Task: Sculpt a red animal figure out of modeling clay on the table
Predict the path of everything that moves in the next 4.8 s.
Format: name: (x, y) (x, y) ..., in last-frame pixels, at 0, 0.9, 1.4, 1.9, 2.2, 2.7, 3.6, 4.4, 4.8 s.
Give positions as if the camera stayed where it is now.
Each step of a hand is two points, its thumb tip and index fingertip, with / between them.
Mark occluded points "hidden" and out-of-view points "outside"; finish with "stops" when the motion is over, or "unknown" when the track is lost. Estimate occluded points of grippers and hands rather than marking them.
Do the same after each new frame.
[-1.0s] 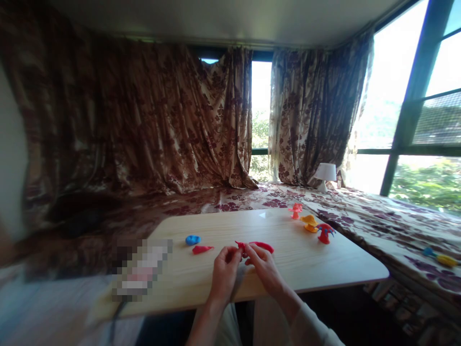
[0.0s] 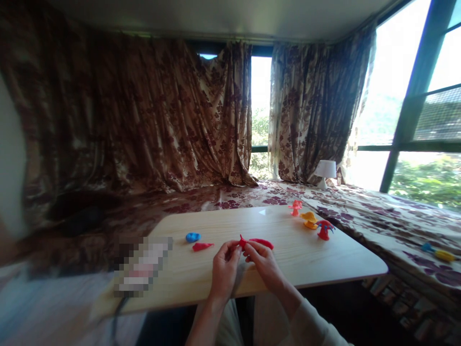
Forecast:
left hand: (241, 246)/(241, 244) (239, 248)/(240, 248) (237, 244)/(239, 257) (240, 245)/(242, 258) (238, 247)/(241, 257) (238, 247)/(238, 244) (239, 248)/(239, 248) stops

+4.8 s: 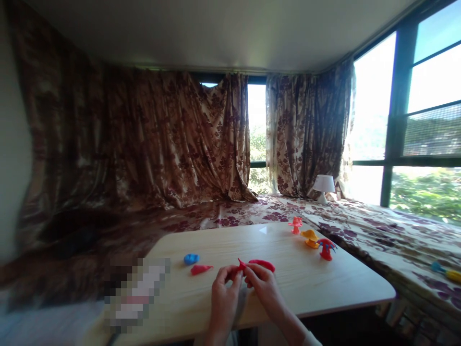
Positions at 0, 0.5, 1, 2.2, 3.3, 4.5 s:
red clay animal head with pointed ears: (242, 266) (242, 269) (240, 267) (239, 267) (226, 265) (228, 263)
long red clay roll (animal body): (263, 263) (263, 263) (263, 263) (263, 263) (255, 263) (243, 270)
left hand: (241, 272)/(240, 271) (240, 271)/(239, 267) (242, 271)/(243, 268) (242, 271)/(242, 267) (228, 269)/(227, 265) (230, 265)/(229, 263)
right hand: (243, 267)/(239, 271) (244, 270)/(241, 271) (248, 265)/(242, 267) (243, 270)/(240, 270) (249, 262)/(246, 262) (239, 270)/(234, 269)

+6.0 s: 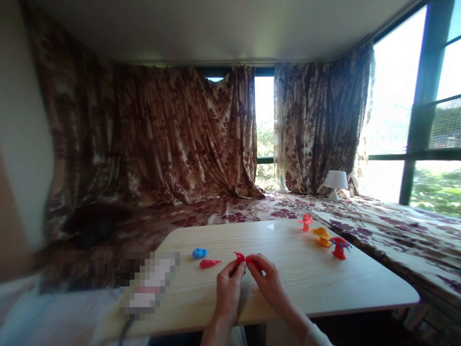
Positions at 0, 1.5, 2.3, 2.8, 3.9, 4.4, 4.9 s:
long red clay roll (animal body): (254, 265) (257, 278) (258, 279) (258, 280) (253, 274) stops
right hand: (248, 263)/(245, 264) (249, 261)/(245, 259) (250, 261)/(246, 258) (248, 263)/(244, 260) (248, 264)/(242, 264) (251, 259)/(249, 273) (248, 259)/(246, 271)

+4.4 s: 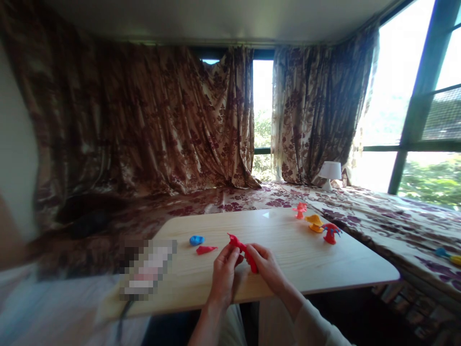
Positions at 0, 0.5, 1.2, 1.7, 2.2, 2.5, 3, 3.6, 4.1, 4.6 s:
red clay animal head with pointed ears: (234, 240) (234, 240) (226, 240) (218, 244) (220, 244) (224, 238) (229, 235) (230, 234) (235, 234) (237, 236)
long red clay roll (animal body): (250, 259) (250, 260) (244, 253) (240, 248) (241, 247) (242, 243) (244, 246) (241, 255) (244, 259) (247, 262)
left hand: (240, 249)/(240, 243) (241, 248)/(239, 244) (235, 245)/(236, 242) (231, 244)/(230, 244) (232, 244)/(232, 244) (240, 248)/(239, 243) (236, 247)/(236, 240) (239, 247)/(238, 241) (240, 248)/(241, 240) (242, 249)/(241, 243)
right hand: (246, 245)/(244, 258) (244, 245)/(241, 256) (242, 249)/(239, 246) (242, 249)/(240, 246) (244, 247)/(240, 247) (245, 249)/(242, 245) (245, 249)/(240, 247) (244, 250)/(240, 245) (239, 256)/(237, 254) (240, 254)/(236, 258)

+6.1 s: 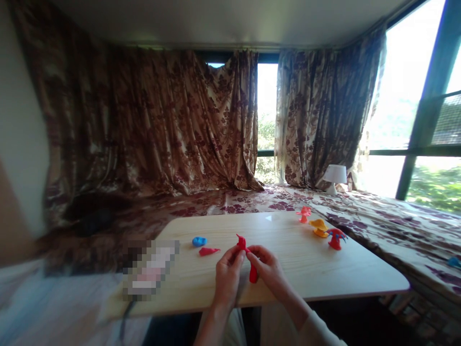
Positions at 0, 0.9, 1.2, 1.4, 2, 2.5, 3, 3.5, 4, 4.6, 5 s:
red clay animal head with pointed ears: (241, 241) (238, 253) (238, 253) (241, 240) (245, 240) (249, 244) (249, 244) (248, 244) (239, 241) (238, 245) (243, 246)
long red clay roll (animal body): (253, 269) (254, 254) (253, 255) (256, 249) (243, 265) (247, 268) (247, 268) (246, 266) (245, 266) (253, 256) (257, 255)
left hand: (244, 251)/(243, 245) (236, 247)/(240, 250) (232, 246)/(237, 245) (241, 248)/(244, 246) (243, 250)/(242, 248) (249, 252)/(248, 253) (247, 253)/(248, 251) (245, 252)/(248, 251) (239, 250)/(239, 249) stops
right hand: (247, 252)/(245, 253) (249, 254)/(246, 252) (249, 254)/(247, 252) (251, 250)/(251, 248) (252, 247)/(248, 250) (252, 242)/(248, 255) (249, 245)/(246, 255) (251, 244)/(248, 257) (243, 252)/(241, 250) (244, 253)/(243, 249) (247, 251)/(244, 247)

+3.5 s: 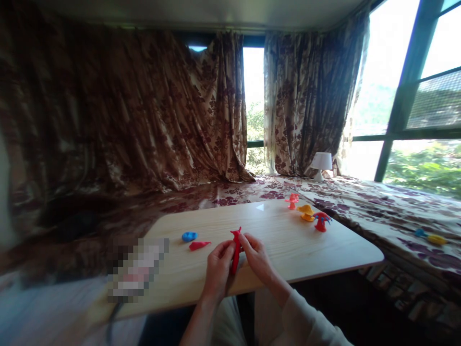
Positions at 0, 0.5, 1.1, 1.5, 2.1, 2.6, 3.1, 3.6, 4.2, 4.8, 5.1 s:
red clay animal head with pointed ears: (236, 235) (228, 233) (227, 237) (231, 237) (231, 241) (231, 241) (231, 242) (231, 243) (232, 241) (231, 242) (229, 239)
long red clay roll (animal body): (236, 257) (234, 257) (242, 246) (246, 245) (245, 247) (245, 247) (245, 247) (246, 247) (246, 246) (243, 246) (242, 245)
left hand: (234, 243)/(237, 241) (228, 242)/(229, 240) (228, 242)/(226, 236) (225, 242)/(225, 238) (226, 242)/(228, 240) (224, 241)/(224, 240) (228, 241)/(226, 240) (228, 241)/(226, 241) (218, 240)/(220, 235) (222, 241)/(223, 238) (231, 242)/(232, 239)
right hand: (240, 234)/(237, 248) (232, 243)/(230, 241) (233, 244)/(232, 241) (236, 242)/(233, 238) (235, 243)/(232, 243) stops

